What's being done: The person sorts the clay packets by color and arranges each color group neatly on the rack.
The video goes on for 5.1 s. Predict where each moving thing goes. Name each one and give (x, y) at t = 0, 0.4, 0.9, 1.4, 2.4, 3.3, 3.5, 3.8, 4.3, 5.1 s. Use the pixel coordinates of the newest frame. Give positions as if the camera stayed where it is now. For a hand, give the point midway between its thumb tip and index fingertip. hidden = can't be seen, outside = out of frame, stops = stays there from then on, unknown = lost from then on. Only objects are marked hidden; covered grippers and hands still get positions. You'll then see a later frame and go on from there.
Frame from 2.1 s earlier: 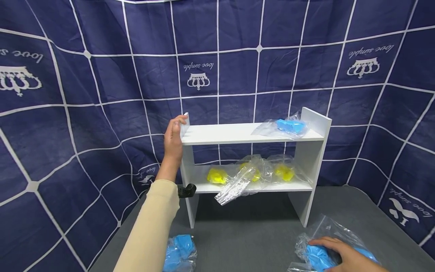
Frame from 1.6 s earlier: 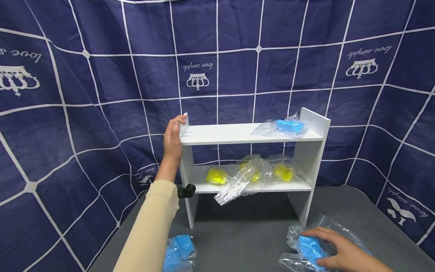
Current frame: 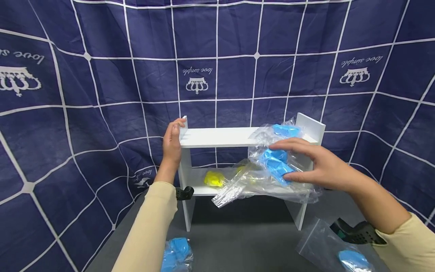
blue clay packet in clear bag: (277, 164) (267, 124) (260, 119) (259, 126) stops
right hand: (277, 163) (266, 123) (259, 118) (257, 124) (289, 126) (319, 181) (322, 195) (330, 218) (345, 242) (352, 265)

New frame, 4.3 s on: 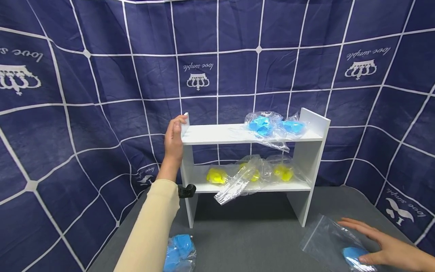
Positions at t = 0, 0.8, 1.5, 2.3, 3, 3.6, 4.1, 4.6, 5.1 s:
blue clay packet in clear bag: (355, 255) (358, 255) (352, 256) (320, 244) (293, 230) (275, 207) (274, 132) (294, 113) (296, 120)
right hand: (349, 240) (357, 263) (350, 262) (319, 249) (294, 234) (275, 209) (274, 137) (293, 110) (298, 119)

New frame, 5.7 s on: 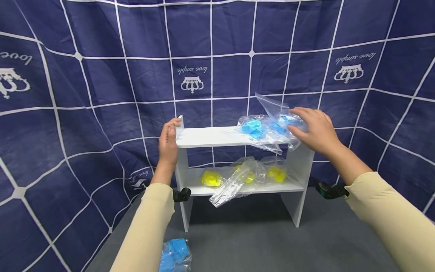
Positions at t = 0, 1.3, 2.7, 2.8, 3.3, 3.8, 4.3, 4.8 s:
blue clay packet in large clear bag: (179, 249) (179, 249) (179, 250) (179, 250) (187, 255) (206, 253) (225, 254) (242, 252)
right hand: (289, 119) (234, 219) (172, 259) (170, 261) (177, 264) (196, 262) (217, 263) (236, 260)

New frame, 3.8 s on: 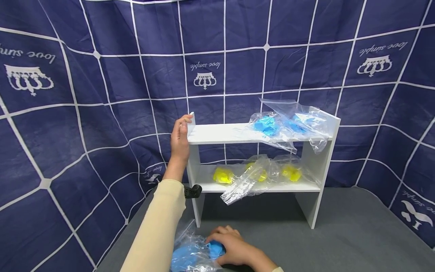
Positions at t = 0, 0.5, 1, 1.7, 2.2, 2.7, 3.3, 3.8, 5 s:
blue clay packet in large clear bag: (215, 250) (234, 252) (251, 252) (272, 224) (266, 169) (261, 117) (252, 121) stops
right hand: (206, 258) (226, 261) (246, 260) (268, 234) (262, 173) (254, 118) (244, 121) (242, 122) (227, 188)

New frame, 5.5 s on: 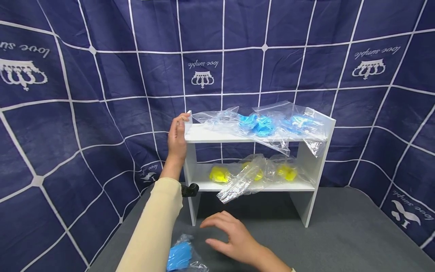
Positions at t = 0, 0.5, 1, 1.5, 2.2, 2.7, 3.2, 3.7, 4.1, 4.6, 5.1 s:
blue clay packet in large clear bag: (179, 256) (179, 256) (179, 256) (179, 257) (182, 260) (192, 262) (206, 257) (222, 242) (230, 204) (254, 121) (287, 87)
right hand: (200, 237) (187, 251) (179, 257) (179, 259) (182, 262) (192, 267) (207, 261) (224, 241) (235, 203) (262, 126) (293, 88)

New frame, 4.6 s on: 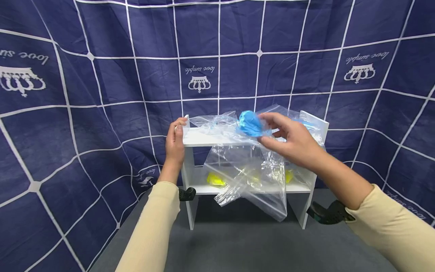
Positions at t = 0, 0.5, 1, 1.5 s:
blue clay packet in large clear bag: (250, 124) (281, 91) (285, 112) (282, 113)
right hand: (257, 129) (288, 93) (291, 110) (292, 104)

